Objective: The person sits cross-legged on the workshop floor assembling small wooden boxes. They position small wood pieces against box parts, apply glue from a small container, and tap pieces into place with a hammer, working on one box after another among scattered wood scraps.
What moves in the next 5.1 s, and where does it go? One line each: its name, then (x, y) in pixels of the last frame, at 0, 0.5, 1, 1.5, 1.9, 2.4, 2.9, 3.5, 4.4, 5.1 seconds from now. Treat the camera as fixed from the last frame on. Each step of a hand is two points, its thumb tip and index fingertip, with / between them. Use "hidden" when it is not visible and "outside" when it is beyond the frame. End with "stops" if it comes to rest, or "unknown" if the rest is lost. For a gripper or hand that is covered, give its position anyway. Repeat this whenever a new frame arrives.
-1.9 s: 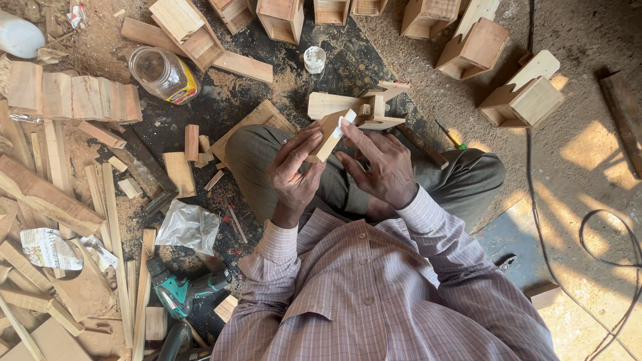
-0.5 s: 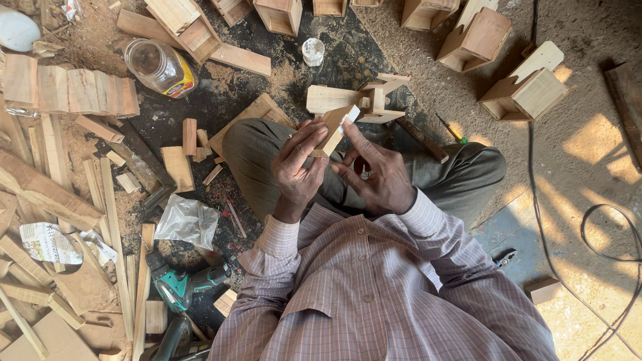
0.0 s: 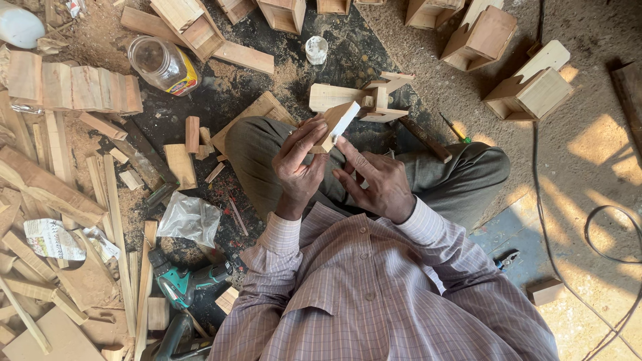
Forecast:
flat rectangular wooden block: (334, 126) (338, 130) (304, 122) (305, 128) (305, 127) (306, 127) (269, 123) (207, 131) (209, 120) (225, 110)
left hand: (330, 143)/(325, 126) (333, 146)/(328, 130) (287, 133)/(286, 122) (287, 138)/(289, 132) (288, 135)/(288, 130) (292, 132)/(293, 132) (256, 134)/(260, 124) (195, 138)/(199, 132) (195, 127)/(200, 124) (209, 119)/(216, 114)
right hand: (336, 173)/(340, 134) (350, 141)/(362, 100) (351, 173)/(361, 117) (342, 161)/(326, 132) (319, 168)/(329, 126) (313, 158)/(324, 114) (328, 116)/(333, 93) (302, 55)/(306, 35) (298, 47)/(305, 21) (298, 52)/(297, 32)

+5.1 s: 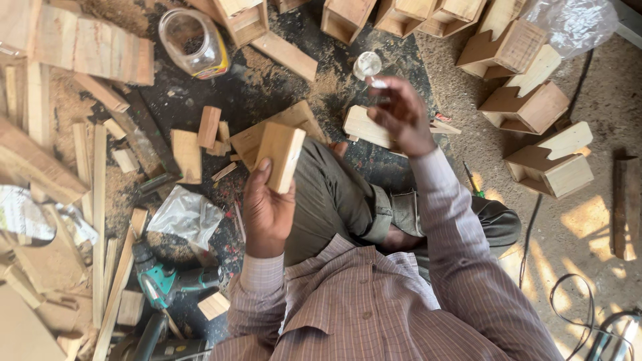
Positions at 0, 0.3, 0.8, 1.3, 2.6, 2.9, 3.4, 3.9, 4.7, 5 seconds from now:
flat rectangular wooden block: (279, 156) (318, 175) (348, 194) (350, 201) (364, 209) (370, 207) (403, 195) (432, 158) stops
partly assembled wooden box: (376, 126) (376, 126) (376, 126) (376, 126) (376, 126) (376, 126) (376, 126) (376, 126) (388, 144) (387, 145)
left hand: (261, 165)/(266, 157) (295, 184)/(302, 173) (322, 205)/(330, 195) (326, 212)/(333, 202) (345, 213)/(351, 205) (356, 216)/(357, 198) (391, 184)/(391, 180) (433, 144)/(423, 148) (442, 168)/(429, 136) (441, 168)/(424, 134)
right hand: (369, 110)/(374, 88) (351, 191)/(358, 164) (366, 228)/(377, 200) (374, 234)/(379, 218) (378, 217)/(395, 197) (402, 205)/(450, 166) (443, 203)/(496, 190) (444, 186)/(473, 167) (444, 175)/(464, 161) (445, 176)/(462, 163)

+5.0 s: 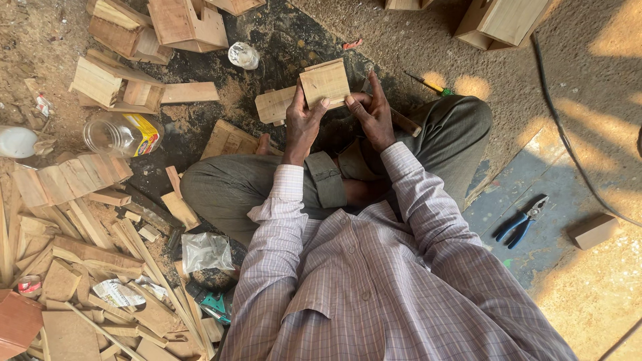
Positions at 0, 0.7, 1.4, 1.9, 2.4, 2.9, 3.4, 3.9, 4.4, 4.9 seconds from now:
flat rectangular wooden block: (325, 85) (328, 86) (329, 86) (331, 76) (335, 71) (332, 111) (298, 137) (299, 127) hidden hidden
partly assembled wooden box: (311, 98) (320, 97) (321, 96) (319, 85) (321, 79) (316, 85) (313, 102) (309, 89) stops
left hand: (328, 97)/(303, 74) (318, 59)/(317, 69) (319, 57)/(320, 65) (277, 59)/(282, 62) (300, 102)/(294, 58) (289, 86)/(288, 54) (288, 76)/(283, 62) (280, 94)/(284, 71) (305, 132)/(315, 115) (300, 128)/(313, 118)
right hand: (349, 99)/(374, 71) (348, 98)/(372, 70) (348, 99)/(371, 69) (354, 91)/(370, 60) (350, 83)/(367, 52) (356, 99)/(367, 70) (342, 111)/(353, 80) (334, 131)/(345, 90) (315, 135)/(325, 112) (322, 132)/(322, 123)

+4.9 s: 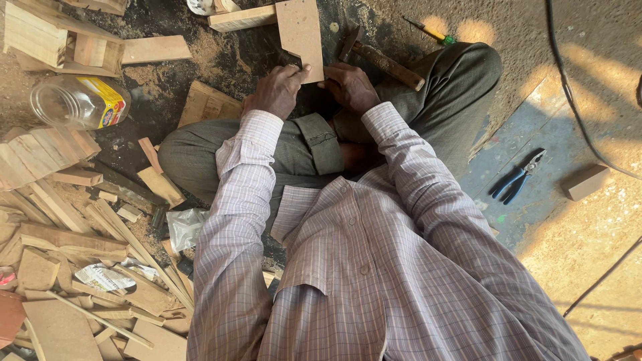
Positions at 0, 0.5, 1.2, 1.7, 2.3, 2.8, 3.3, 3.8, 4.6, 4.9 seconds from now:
hammer with wooden handle: (382, 61) (382, 61) (382, 61) (382, 61) (382, 61) (382, 61) (382, 61) (352, 81) (371, 59) (375, 50)
left hand: (293, 80)/(307, 68) (292, 80)/(307, 69) (294, 80)/(307, 69) (293, 81)/(307, 67) (296, 79)/(310, 66) (304, 74)/(316, 60) (267, 83)/(255, 66) (199, 208)/(197, 208) (216, 193)/(209, 195) (174, 201)/(169, 199)
right hand: (318, 84)/(318, 72) (318, 85)/(319, 74) (318, 83)/(316, 72) (316, 85)/(321, 72) (319, 84)/(322, 69) (320, 71)/(323, 70) (327, 62)/(330, 52) (349, 48)/(350, 28) (400, 56)/(401, 17) (401, 60)/(418, 36)

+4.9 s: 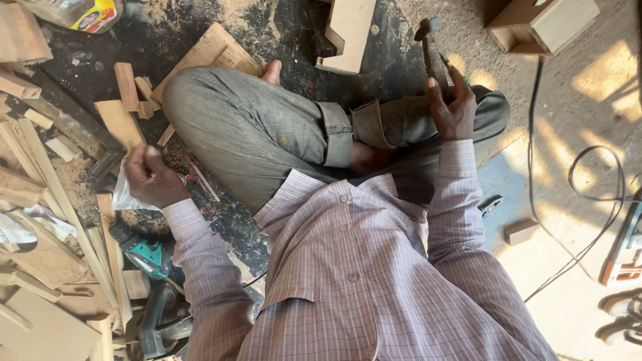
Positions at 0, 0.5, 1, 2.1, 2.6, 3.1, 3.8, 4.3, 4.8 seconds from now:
hammer with wooden handle: (434, 60) (445, 85) (465, 81) (421, 72) (383, 67) (387, 66) (383, 65) (374, 67) (375, 64)
left hand: (147, 145)/(142, 142) (350, 61)/(351, 54) (345, 64)/(349, 51) (350, 66)/(349, 51) (352, 63)/(349, 51) (350, 61)/(348, 51) (349, 59)/(345, 46) (348, 57)/(345, 46) (345, 59)/(344, 30)
right hand: (431, 82)/(449, 67) (414, 110)/(427, 90) (443, 108)/(446, 88) (409, 104)/(431, 76) (385, 102)/(394, 71) (386, 100)/(395, 70) (390, 96)/(396, 66) (390, 99)/(391, 68) (392, 97)/(395, 65)

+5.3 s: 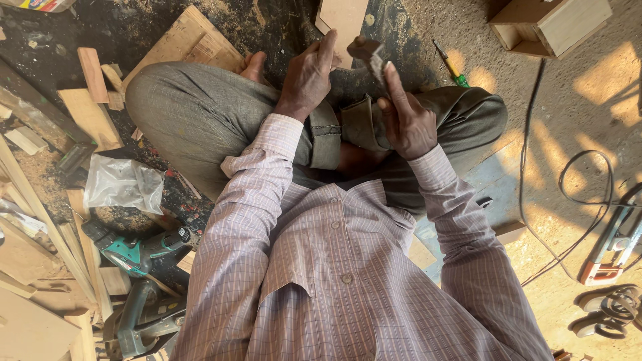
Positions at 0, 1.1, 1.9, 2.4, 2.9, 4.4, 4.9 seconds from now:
hammer with wooden handle: (374, 64) (395, 51) (373, 46) (376, 48) (372, 47) (373, 75) (355, 78)
left hand: (328, 58)/(332, 31) (335, 78)/(339, 59) (326, 68)/(334, 57) (325, 66)/(332, 57) (328, 66)/(335, 58) stops
right hand: (382, 101)/(394, 70) (366, 73)/(414, 40) (334, 76)/(392, 37) (349, 77)/(390, 45) (346, 79)/(390, 46) (373, 110)/(389, 80) (368, 109)/(379, 76)

